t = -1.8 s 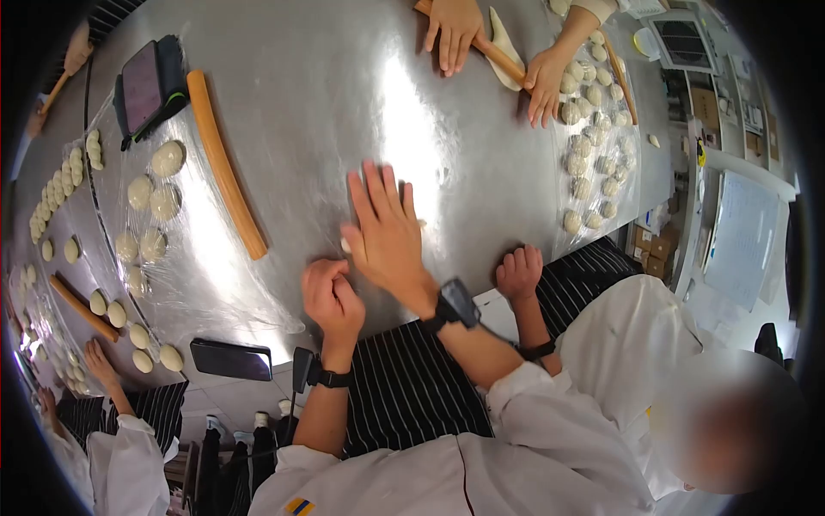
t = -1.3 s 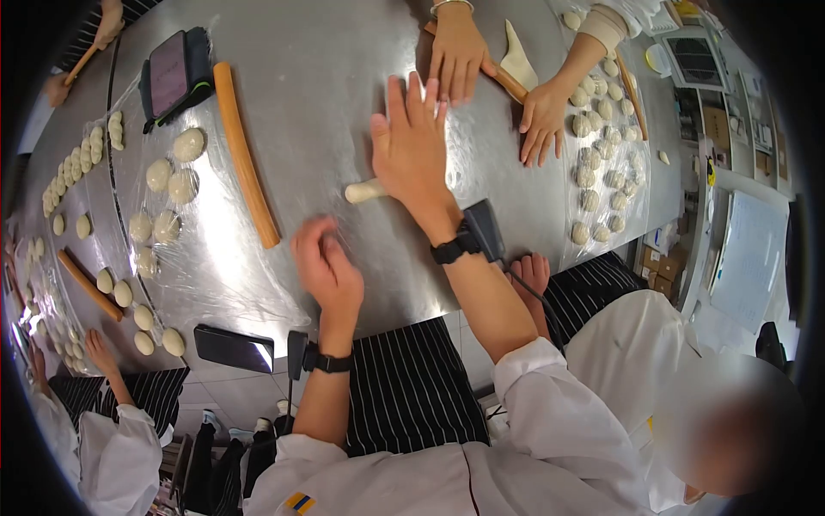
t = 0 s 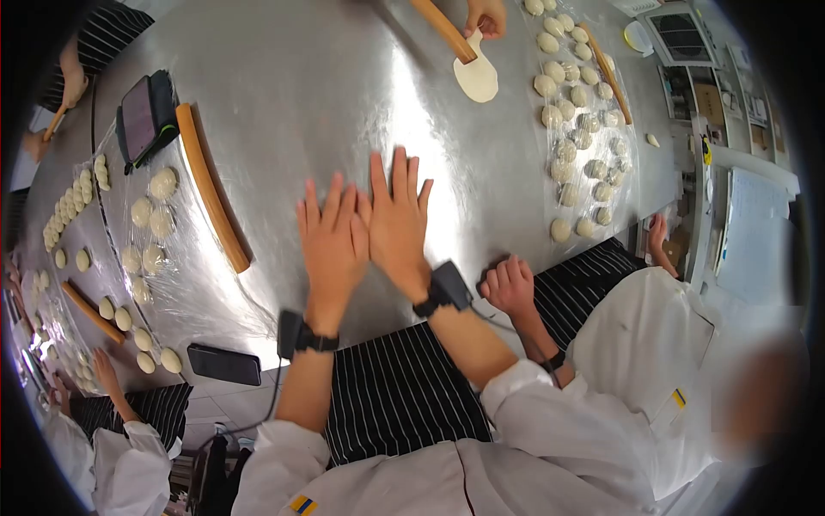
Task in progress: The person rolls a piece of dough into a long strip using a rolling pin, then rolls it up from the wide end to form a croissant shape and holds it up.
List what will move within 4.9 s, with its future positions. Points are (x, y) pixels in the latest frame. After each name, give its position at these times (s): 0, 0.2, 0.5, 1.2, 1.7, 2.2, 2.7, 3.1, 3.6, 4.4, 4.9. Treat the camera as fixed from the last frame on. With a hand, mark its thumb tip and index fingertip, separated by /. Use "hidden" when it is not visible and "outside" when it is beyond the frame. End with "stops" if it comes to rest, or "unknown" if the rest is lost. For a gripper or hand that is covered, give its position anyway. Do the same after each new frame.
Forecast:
piece of white dough: (355, 238) (358, 242) (362, 245) (373, 251) (335, 247) (327, 220) (302, 229) (285, 209) (290, 196) (281, 197) (277, 199)
wooden rolling pin: (206, 191) (206, 191) (206, 191) (206, 191) (206, 191) (206, 191) (206, 191) (206, 191) (206, 191) (206, 191) (208, 174)
left hand: (355, 221)/(351, 192) (363, 247)/(358, 219) (348, 186)/(341, 159) (358, 270)/(347, 241) (311, 250)/(335, 221) (322, 195)/(290, 180) (299, 223)/(282, 202) (278, 191)/(271, 166) (291, 177)/(282, 154) (261, 163)/(268, 155) (230, 224)/(207, 209)
right hand: (360, 199)/(378, 157) (366, 225)/(384, 186) (361, 164)/(379, 123) (390, 260)/(387, 217) (340, 271)/(343, 256) (383, 313)/(384, 286) (368, 299)/(375, 265) (284, 247)/(282, 245) (297, 234)/(293, 243) (329, 271)/(324, 272) (315, 265)/(308, 259)

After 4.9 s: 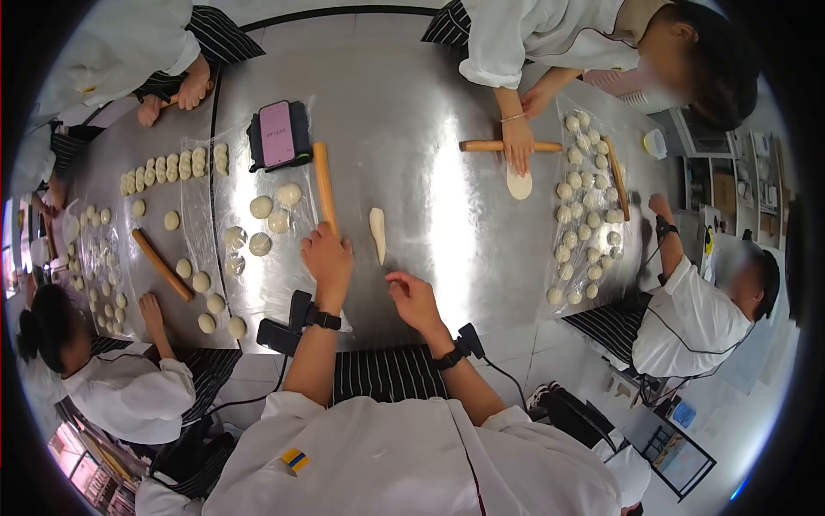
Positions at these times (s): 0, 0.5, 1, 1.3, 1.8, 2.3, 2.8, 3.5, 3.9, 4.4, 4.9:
piece of white dough: (378, 232) (378, 232) (378, 232) (378, 235) (379, 232) (377, 221) stops
wooden rolling pin: (326, 200) (377, 226) (381, 229) (381, 223) (382, 219) (380, 202) (380, 172) (382, 210) (382, 211) (386, 212) (390, 210)
left hand: (338, 241)/(321, 225) (344, 244)/(340, 233) (360, 239)/(358, 223) (358, 235)/(357, 216) (356, 223)/(360, 200) (354, 184)/(354, 159) (338, 141)/(330, 118) (367, 181)/(373, 170) (378, 171)/(391, 157) (384, 166)/(401, 154) (387, 166)/(400, 154)
right hand: (395, 284)/(389, 279) (418, 212)/(402, 182) (407, 238)/(405, 222) (406, 230)/(405, 214) (404, 219)/(410, 193) (399, 188)/(405, 154) (414, 144)/(425, 116) (393, 236)/(400, 223) (388, 241)/(405, 219) (390, 235)/(418, 211) (397, 235)/(422, 211)

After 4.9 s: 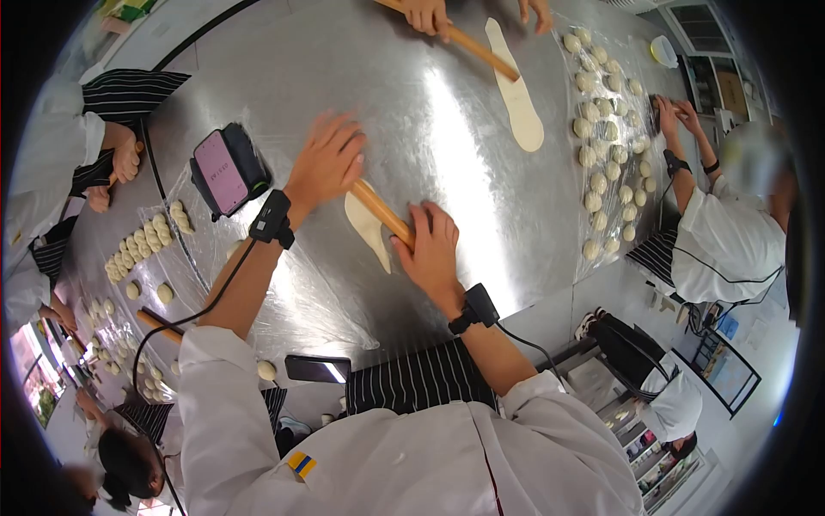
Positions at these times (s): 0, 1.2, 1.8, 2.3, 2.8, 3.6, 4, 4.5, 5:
piece of white dough: (367, 227) (365, 227) (369, 219) (366, 224) (364, 225) (351, 227) (355, 228) (365, 226) (368, 222)
wooden rolling pin: (380, 210) (366, 204) (396, 200) (358, 185) (351, 216) (322, 225) (327, 198) (375, 209) (387, 200)
left hand: (359, 161)/(370, 141) (344, 154)/(356, 143) (383, 124)/(385, 103) (329, 221)/(322, 200) (357, 265)/(338, 247) (328, 250)/(289, 245) (326, 245)/(304, 232) (336, 196)/(348, 178) (363, 166)/(369, 135)
right hand: (396, 238)/(417, 202) (384, 246)/(390, 216) (406, 232)/(430, 188) (408, 169)/(391, 157) (363, 178)/(341, 184) (293, 181)/(273, 169) (348, 164)/(325, 162) (405, 241)/(402, 214) (404, 223)/(419, 180)

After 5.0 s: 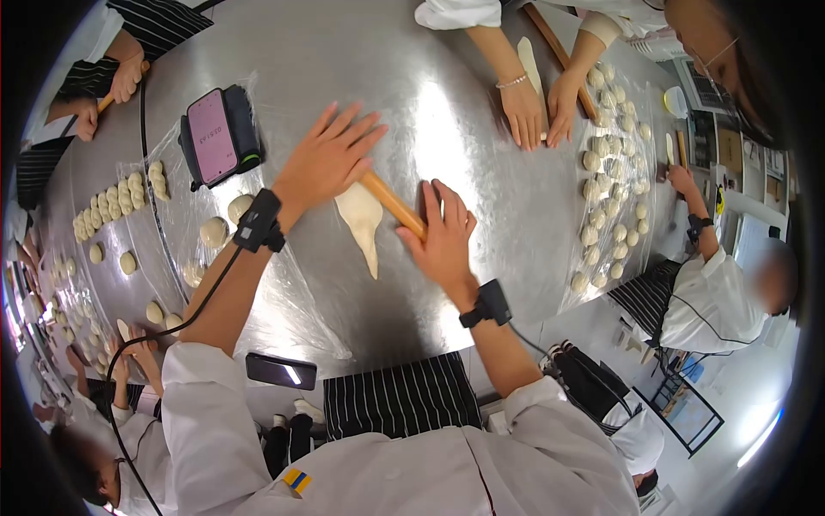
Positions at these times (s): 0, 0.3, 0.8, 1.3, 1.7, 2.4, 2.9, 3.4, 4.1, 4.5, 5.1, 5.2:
wooden rolling pin: (388, 200) (408, 158) (418, 161) (402, 169) (409, 176) (390, 206) (397, 180) (375, 212) (362, 210) (366, 217) (372, 223) (372, 227)
left hand: (369, 158)/(383, 125) (344, 129)/(318, 108) (372, 237)/(349, 228) (383, 220)/(330, 208) (384, 213)/(335, 200) (376, 224)/(335, 212) (373, 239)/(350, 236) (367, 246)/(361, 236) (359, 252)/(365, 247) (369, 255)/(374, 250) (371, 265)/(374, 251) (370, 267)/(372, 253)
right hand: (402, 227)/(426, 185) (440, 202)/(441, 167) (460, 215)/(456, 195) (449, 218)/(442, 199) (452, 226)/(445, 208) (438, 232)/(429, 211) (434, 221)/(434, 201) (423, 227)/(420, 206) (415, 217)/(405, 198) (397, 217)/(392, 186) (360, 238)/(345, 197) (363, 246)/(349, 204)

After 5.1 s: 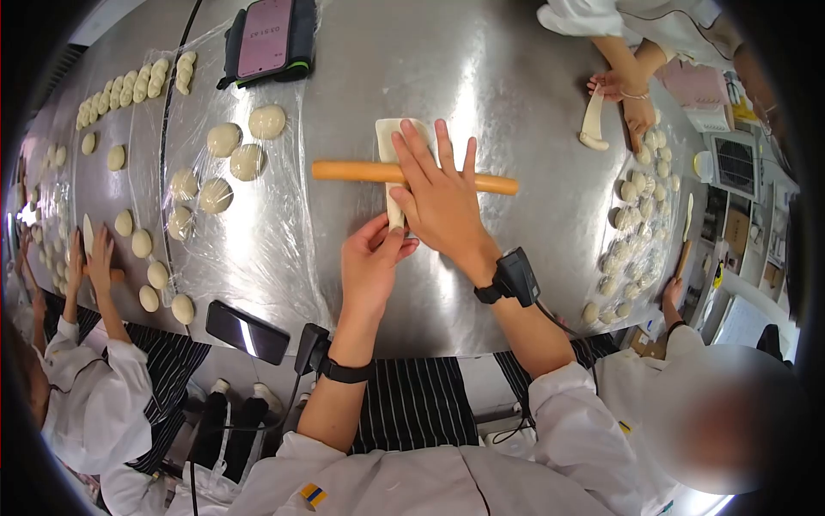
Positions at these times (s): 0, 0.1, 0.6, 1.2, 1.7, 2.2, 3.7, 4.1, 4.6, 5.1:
piece of white dough: (394, 174) (393, 175) (397, 171) (396, 174) (401, 176) (401, 178) (400, 194) (398, 187) stops
wooden rolling pin: (415, 174) (414, 179) (414, 194) (415, 204) (416, 228) (416, 243) (417, 189) (420, 193) (417, 210) (416, 240)
left hand: (399, 224)/(401, 213) (397, 226)/(399, 214) (395, 242)/(392, 228) (394, 250)/(396, 235) (391, 260)/(395, 245) (391, 268)/(395, 254) (390, 280)/(396, 266) (390, 278)/(395, 266) (391, 281)/(397, 267) (389, 286)/(393, 271)
right hand: (395, 188)/(395, 136) (396, 198)/(396, 145) (396, 237)/(397, 181) (390, 237)/(394, 181) (397, 278)/(398, 224) (397, 291)/(396, 240) (444, 206)/(435, 183) (419, 189)/(434, 142) (386, 242)/(396, 187) (395, 299)/(395, 250)

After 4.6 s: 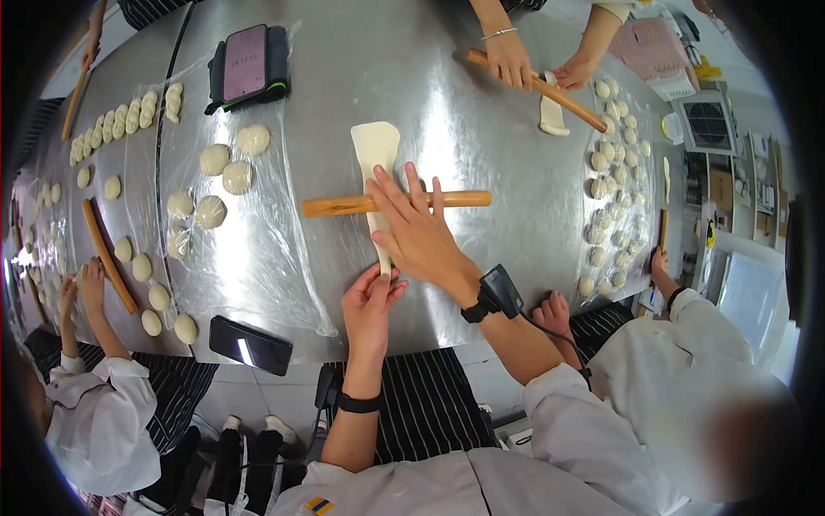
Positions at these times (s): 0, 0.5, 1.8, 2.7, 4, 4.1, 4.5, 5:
piece of white dough: (374, 187) (378, 186) (381, 193) (382, 197) (382, 205) (382, 207) (381, 209) (380, 223)
wooden rolling pin: (397, 201) (401, 229) (402, 275) hidden (405, 302) (405, 304) (407, 308) (407, 321)
left hand: (383, 274)/(387, 263) (382, 280)/(384, 267) (385, 297)/(388, 286) (386, 310)/(386, 303) (385, 321)/(383, 326) (385, 322)/(383, 328) (385, 329)/(380, 337) (360, 334)/(361, 313)
right hand: (372, 235)/(375, 183) (388, 290)/(382, 241) (391, 317)/(386, 274) unknown

